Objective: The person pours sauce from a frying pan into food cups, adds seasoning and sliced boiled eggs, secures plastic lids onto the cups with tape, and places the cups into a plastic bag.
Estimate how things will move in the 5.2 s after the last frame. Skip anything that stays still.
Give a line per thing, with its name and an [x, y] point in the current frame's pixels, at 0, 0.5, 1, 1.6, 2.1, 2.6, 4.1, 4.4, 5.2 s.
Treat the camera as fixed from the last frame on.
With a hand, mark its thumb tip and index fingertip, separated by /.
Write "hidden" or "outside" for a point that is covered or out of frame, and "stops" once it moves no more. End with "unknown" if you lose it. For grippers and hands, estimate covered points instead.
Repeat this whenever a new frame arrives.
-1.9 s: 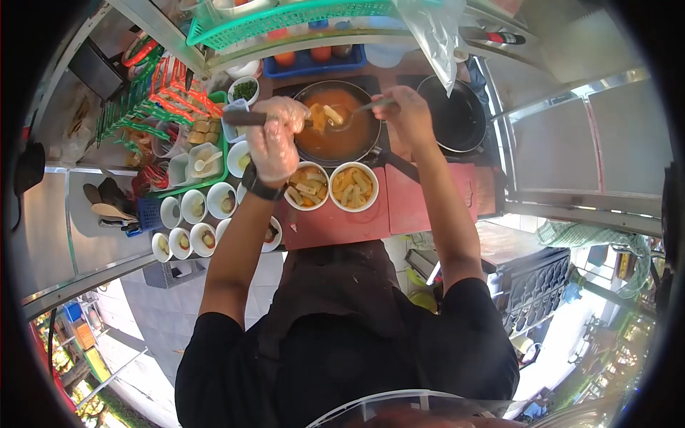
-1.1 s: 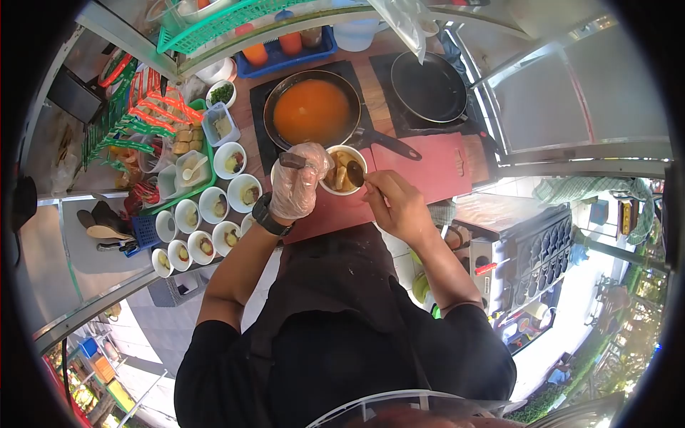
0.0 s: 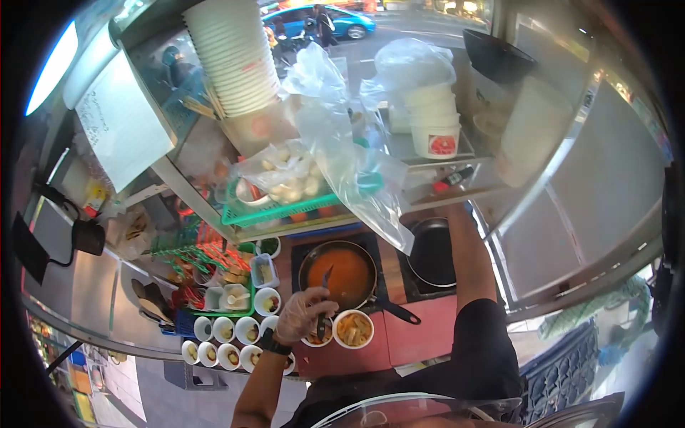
black frying pan with orange sauce: [338, 275] [338, 275] [336, 277] [326, 275] [328, 294] [325, 297] [306, 297] [307, 295] [317, 298]
sauce-stained spatula with dark handle: [324, 300] [293, 302] [280, 301] [263, 321] [265, 340] [263, 347] [246, 356] stops
left hand: [325, 313]/[333, 306] [292, 319]/[298, 310] [278, 338]/[285, 333] [262, 346]/[266, 335] [260, 364]/[266, 353] [261, 367]/[267, 359] [246, 377]/[251, 369] stops
right hand: [450, 170]/[451, 173] [421, 220]/[422, 220] [389, 308]/[397, 302] [393, 315]/[399, 307] [396, 339]/[403, 329] [393, 343]/[402, 333] [379, 351]/[391, 342] [381, 350]/[392, 341] [387, 354]/[402, 346]

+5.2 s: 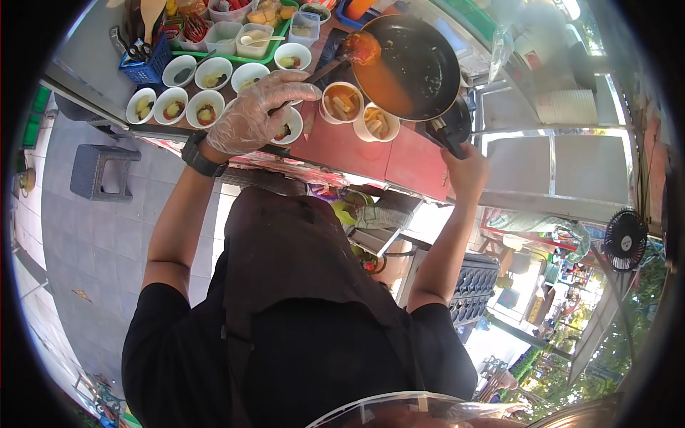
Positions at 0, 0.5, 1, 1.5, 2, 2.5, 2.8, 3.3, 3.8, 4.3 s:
black frying pan with orange sauce: [406, 67] [433, 94] [439, 97] [439, 92] [439, 92] [437, 93] [438, 91] [436, 95] [406, 77] [393, 67]
sauce-stained spatula with dark handle: [325, 70] [343, 92] [352, 100] [348, 96] [346, 92] [344, 87] [342, 84] [344, 79] [316, 73] [304, 74]
left hand: [283, 109]/[313, 96] [305, 122]/[332, 114] [314, 128]/[339, 121] [311, 126]/[336, 118] [306, 120]/[330, 114] [299, 118]/[328, 108] [299, 116]/[327, 105] [300, 111]/[326, 100] [278, 105]/[302, 92] [273, 111]/[290, 95]
right hand: [446, 150]/[455, 150] [460, 173]/[472, 173] [466, 180]/[474, 180] [467, 177]/[476, 176] [468, 177]/[478, 176] [469, 176]/[478, 174] [473, 177]/[480, 175] [468, 176]/[477, 175] [453, 155]/[461, 153] [454, 145]/[459, 143]

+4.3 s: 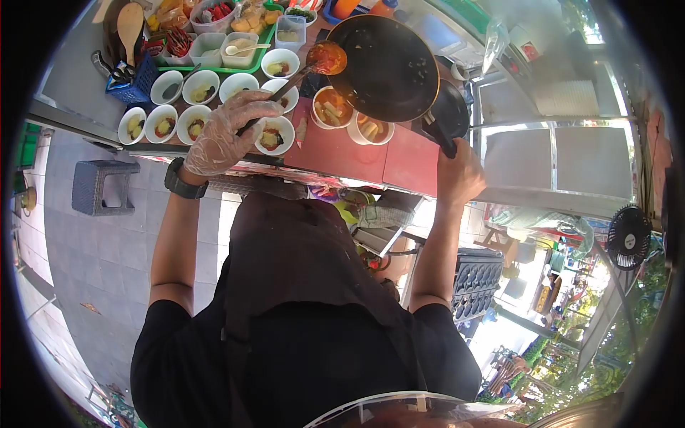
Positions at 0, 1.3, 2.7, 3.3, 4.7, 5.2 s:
black frying pan with orange sauce: [382, 68] [409, 98] [382, 70] [361, 66] stops
sauce-stained spatula with dark handle: [288, 87] [360, 143] [314, 80] [383, 83] stops
left hand: [259, 127]/[274, 110] [339, 161]/[359, 144] [320, 114]/[330, 87] [415, 98]/[399, 89] [347, 139]/[361, 100] [251, 141]/[250, 75]
right hand: [450, 146]/[455, 144] [488, 179]/[487, 189] [431, 128]/[436, 127] [408, 129]/[412, 117] [370, 157]/[382, 108] unknown

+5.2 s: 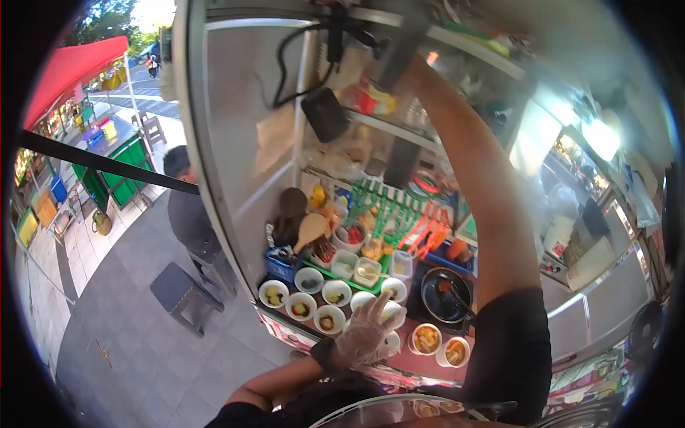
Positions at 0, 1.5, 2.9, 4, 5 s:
white paper tissue: hidden [438, 329] hidden [494, 373] [494, 373]
clear square seasoning container: [401, 264] [401, 264] [401, 264] [439, 358] [416, 358]
left hand: [395, 346]/[403, 310] [433, 350]/[427, 322] [454, 366]/[446, 331] [433, 375]/[443, 322] [414, 376]/[418, 331]
right hand: [386, 78]/[380, 66] [445, 333]/[440, 331] [408, 267]/[407, 267] [446, 348]/[443, 349] [455, 325]/[451, 324]

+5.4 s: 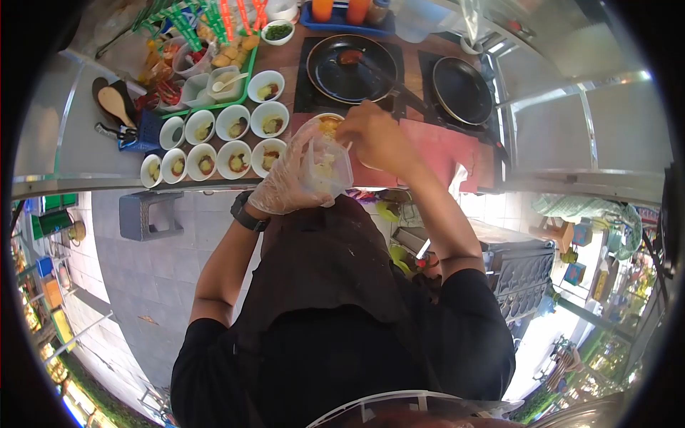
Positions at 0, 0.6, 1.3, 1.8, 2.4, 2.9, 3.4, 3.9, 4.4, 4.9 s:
clear square seasoning container: [326, 168] [338, 173] [310, 165] [303, 72] [265, 51] stops
small clear plastic spoon: [340, 153] [395, 133] [400, 128] [315, 48] hidden hidden hidden hidden hidden hidden
left hand: [325, 197]/[316, 124] [339, 204]/[332, 135] [315, 194]/[303, 129] [308, 95]/[291, 67] [266, 54]/[262, 34] [321, 127]/[318, 121] [319, 143]/[318, 132] [327, 135]/[330, 126] [377, 150]/[381, 139] [381, 152]/[386, 132]
right hand: [352, 139]/[343, 138] [409, 130]/[404, 126] [418, 121]/[414, 120] [320, 36]/[318, 32] [278, 23]/[277, 20] [330, 130]/[322, 124] [335, 128]/[332, 123] [345, 133]/[341, 128] [393, 144]/[387, 140] [398, 141]/[395, 133]

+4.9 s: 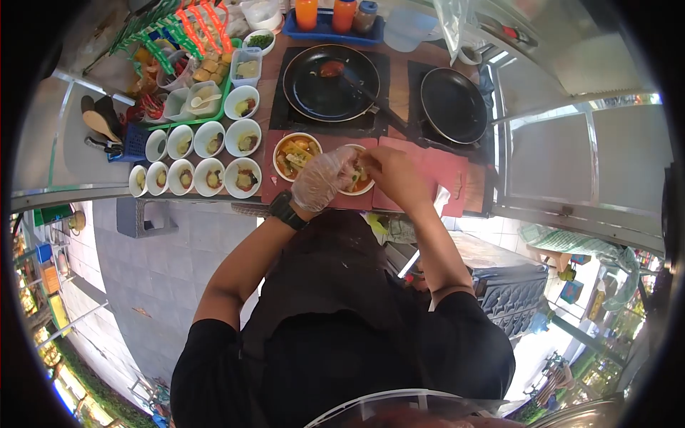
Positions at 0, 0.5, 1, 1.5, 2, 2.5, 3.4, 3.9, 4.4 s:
long clear plastic bag: [451, 27] [451, 27] outside outside outside outside outside hidden hidden
small red-handled knife: hidden [548, 37] hidden hidden hidden hidden [584, 121] [440, 208] [433, 208]
left hand: [349, 177]/[354, 156] [371, 86]/[389, 65] outside outside outside outside outside [412, 209]/[417, 197] [406, 203]/[416, 178]
right hand: [367, 166]/[364, 157] [389, 146]/[387, 123] unknown

